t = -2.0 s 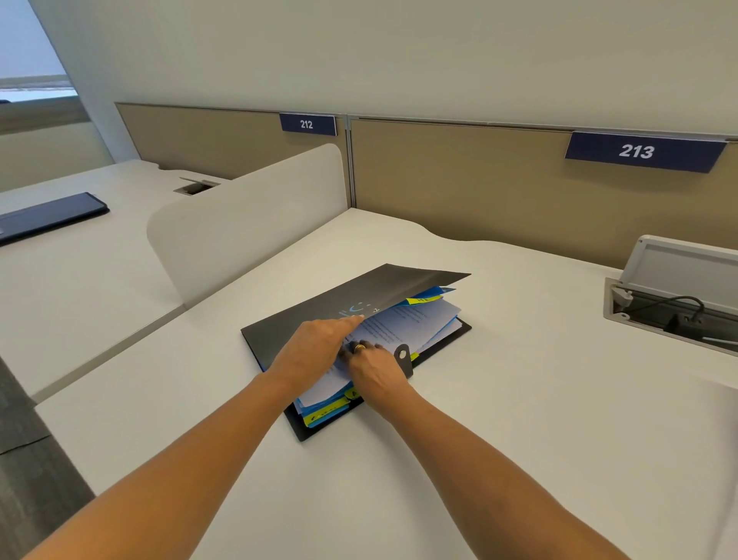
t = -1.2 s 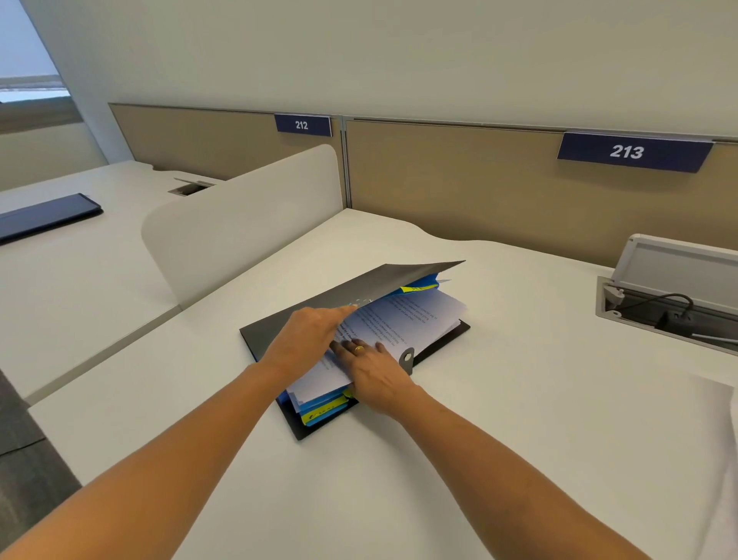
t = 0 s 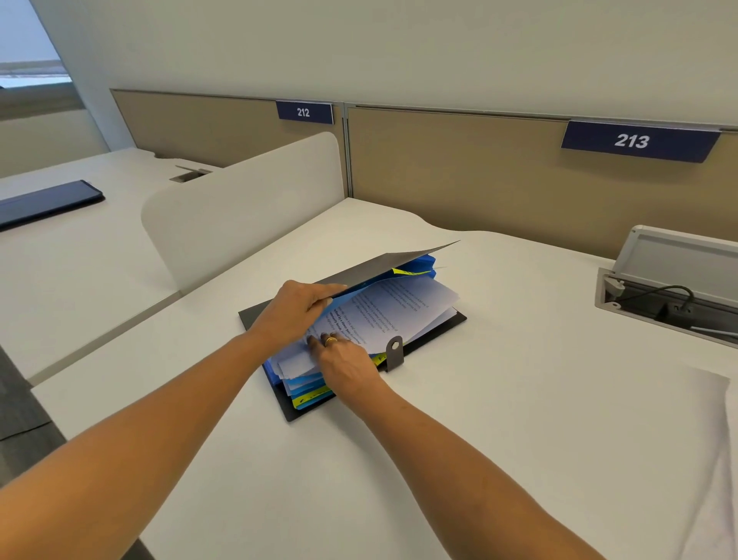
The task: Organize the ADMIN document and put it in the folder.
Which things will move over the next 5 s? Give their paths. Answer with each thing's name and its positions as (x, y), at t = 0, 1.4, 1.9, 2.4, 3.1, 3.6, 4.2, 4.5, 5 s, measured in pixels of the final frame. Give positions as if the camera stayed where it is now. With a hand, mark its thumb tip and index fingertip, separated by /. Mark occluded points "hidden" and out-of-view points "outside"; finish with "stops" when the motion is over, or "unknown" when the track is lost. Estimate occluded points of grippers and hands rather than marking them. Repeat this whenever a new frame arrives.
black expanding folder with smiley logo: (352, 323) (349, 321) (351, 325) (349, 323) (349, 324) (351, 328) (357, 338) (364, 338) (365, 336)
printed ADMIN document: (375, 323) (396, 342) (362, 323) (354, 320) (347, 318) (345, 317) (351, 317) (363, 334) (369, 339)
left hand: (326, 294)/(340, 274) (360, 330)/(376, 306) (343, 282)/(352, 269) (333, 270)/(342, 256) (333, 273)/(339, 258) (332, 275)/(342, 261) (337, 275)/(352, 255) (317, 330)/(345, 300) (328, 342)/(355, 307)
right hand: (327, 349)/(313, 326) (402, 357)/(413, 378) (418, 364)/(402, 328) (400, 321)/(386, 319) (376, 324)/(361, 308) (371, 316)/(347, 312) (366, 318)/(347, 298) (369, 328)/(357, 315) (357, 341)/(345, 318)

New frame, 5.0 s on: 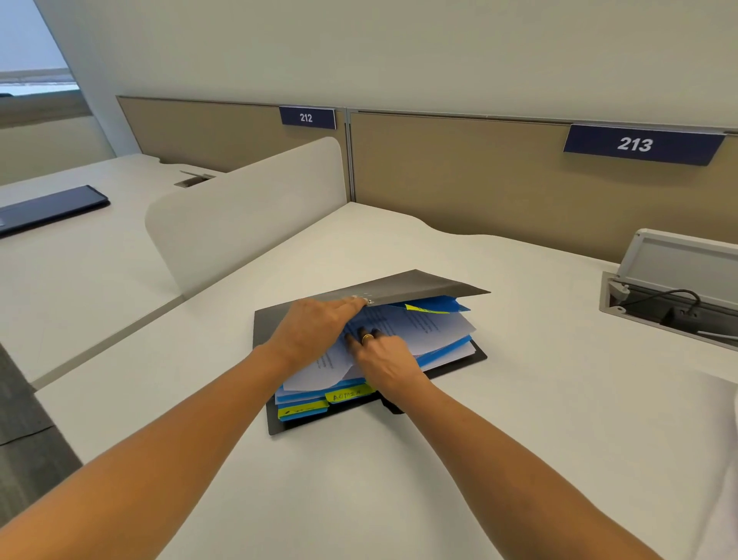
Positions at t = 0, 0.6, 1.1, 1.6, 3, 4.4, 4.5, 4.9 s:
printed ADMIN document: (371, 343) (374, 336) (379, 329) (374, 329) (391, 349) (404, 374) stops
left hand: (329, 346)/(356, 312) (337, 266)/(360, 246) (337, 263)/(358, 243) (343, 281)/(367, 257) (375, 306)/(386, 291) (385, 360)/(389, 351) (385, 373)/(389, 364) (379, 344)/(387, 331)
right hand: (359, 345)/(347, 323) (375, 349)/(349, 334) (389, 336)/(354, 318) (387, 341)/(360, 313) (354, 421)/(330, 384) (430, 352)/(428, 354) (430, 359)/(425, 369) (440, 377)/(444, 394)

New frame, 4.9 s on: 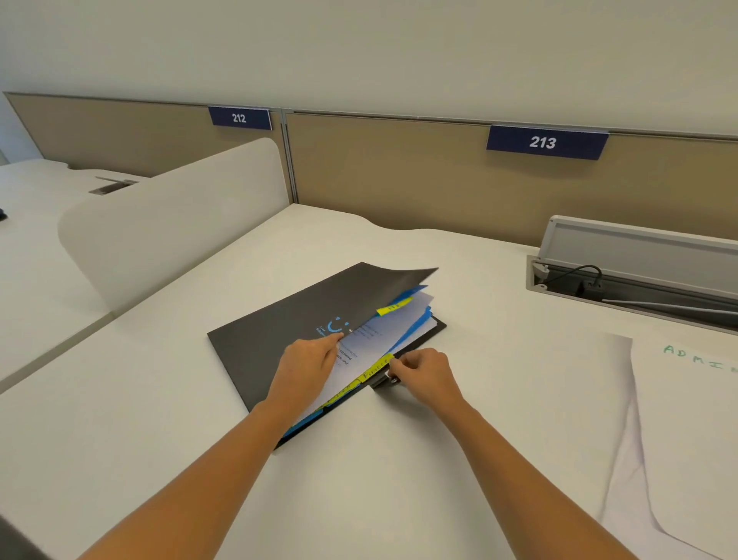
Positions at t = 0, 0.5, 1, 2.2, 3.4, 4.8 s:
printed ADMIN document: (363, 349) (363, 349) (372, 330) (392, 334) (382, 319) (382, 319)
left hand: (333, 339)/(340, 326) (333, 312)/(336, 309) (334, 309)/(336, 310) (339, 299)/(339, 308) (342, 294)/(343, 319) (351, 299)/(356, 319)
right hand: (394, 364)/(399, 380) (411, 348)/(392, 332) (375, 324)/(400, 305) (432, 314)/(432, 314) (419, 302)/(410, 300) (402, 332)/(401, 321)

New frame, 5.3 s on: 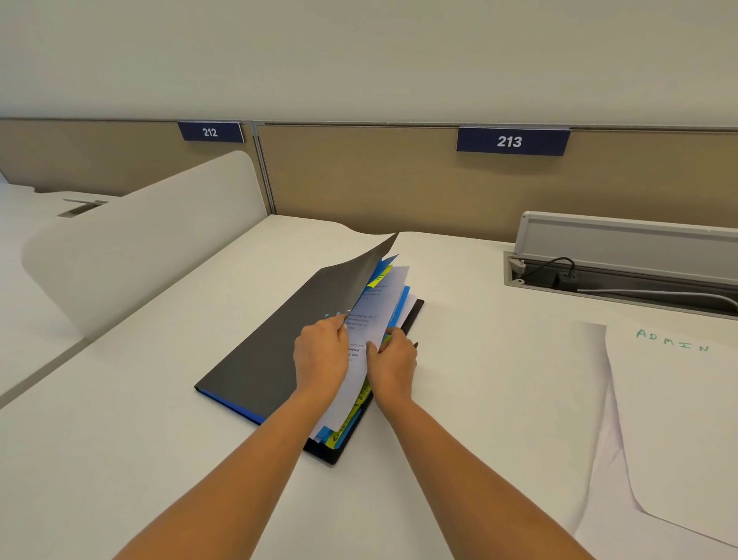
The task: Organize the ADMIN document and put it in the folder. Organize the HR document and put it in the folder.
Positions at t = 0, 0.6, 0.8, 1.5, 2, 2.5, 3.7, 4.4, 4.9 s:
black expanding folder with smiley logo: (309, 352) (309, 352) (307, 351) (292, 351) (290, 356) (419, 357) stops
printed ADMIN document: (361, 335) (369, 338) (375, 346) hidden hidden hidden hidden hidden hidden
cream envelope marked ADMIN: (680, 421) (680, 421) (680, 421) (680, 421) (680, 421) outside (574, 403) (465, 359) (465, 359)
white envelope marked HR: hidden hidden hidden hidden hidden hidden outside (626, 492) (606, 465)
printed HR document sheets: hidden hidden hidden hidden hidden hidden (698, 372) (698, 372) outside
left hand: (341, 315)/(341, 308) (351, 329)/(353, 330) (355, 344)/(356, 334) (345, 364)/(337, 345) (361, 350)/(359, 334) (570, 443)/(553, 410) (603, 432)/(579, 395) (669, 485)/(598, 418) (703, 524)/(629, 440)
right hand: (373, 339)/(381, 331) (383, 350)/(378, 347) (397, 346)/(389, 343) (391, 366)/(392, 347) (442, 390)/(441, 364) (671, 446)/(696, 427) (649, 449)/(662, 422) (634, 448)/(642, 420) outside

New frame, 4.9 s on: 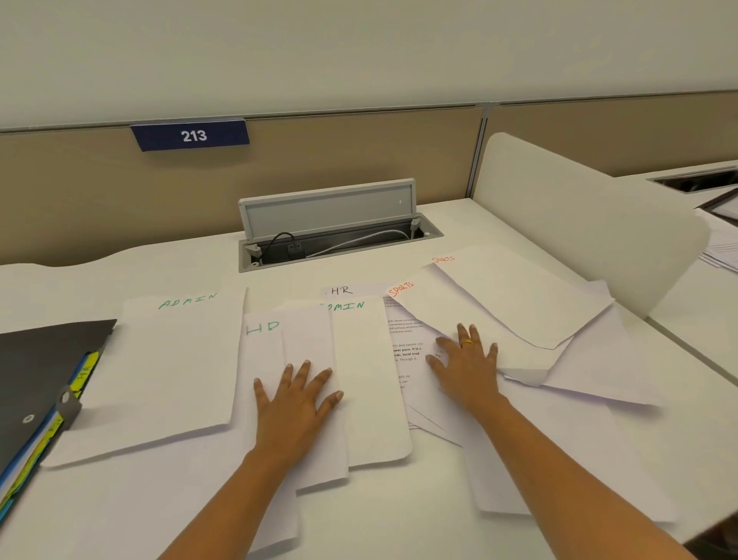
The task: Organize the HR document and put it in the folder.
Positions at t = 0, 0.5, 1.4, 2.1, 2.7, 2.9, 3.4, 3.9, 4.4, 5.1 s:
cream envelope marked ADMIN: (369, 381) (367, 381) (289, 381) (265, 456) stops
white envelope marked HR: (294, 393) (289, 383) (257, 395) (232, 480) stops
printed HR document sheets: (415, 364) (421, 356) (371, 355) (382, 351) (366, 357) (355, 351) (276, 349) (267, 361) (283, 365) (288, 370)
left hand: (340, 399)/(329, 361) (387, 394)/(381, 354) (317, 387)/(309, 345) (337, 363)/(315, 340) (313, 356)/(301, 336) (289, 350)/(289, 326) (208, 363)/(207, 333) (200, 380)/(196, 352) (214, 384)/(204, 360) (212, 387)/(209, 375)
right hand: (430, 351)/(438, 333) (406, 355)/(403, 348) (361, 365)/(363, 341) (319, 395)/(349, 340) (337, 361)/(350, 343) (387, 359)/(413, 339) (325, 383)/(338, 353) (317, 380)/(355, 340) (336, 368)/(339, 338) (280, 378)/(294, 354)

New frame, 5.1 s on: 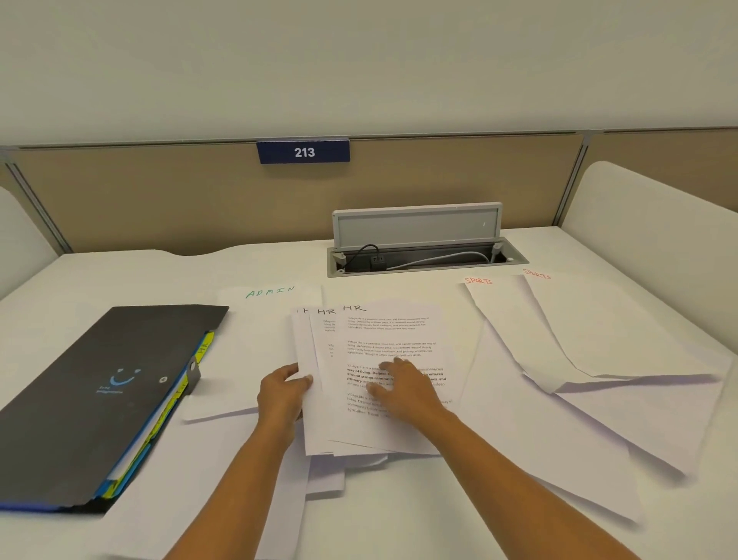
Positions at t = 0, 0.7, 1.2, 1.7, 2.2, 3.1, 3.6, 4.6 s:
printed HR document sheets: (375, 375) (348, 320) (358, 349) (365, 340) (365, 335) (346, 306) (354, 307) (337, 305)
left hand: (309, 379)/(304, 367) (334, 339)/(314, 294) (285, 297)/(297, 306) (289, 305)/(289, 308) (296, 300)/(298, 303) (311, 315)/(307, 293) (319, 334)/(316, 315) (304, 338)/(302, 334)
right hand: (368, 381)/(380, 360) (411, 322)/(431, 323) (405, 332)/(408, 321) (419, 334)/(420, 327) (417, 334)/(421, 323) (382, 313)/(380, 296) (382, 324)/(387, 305) (374, 327)/(376, 321)

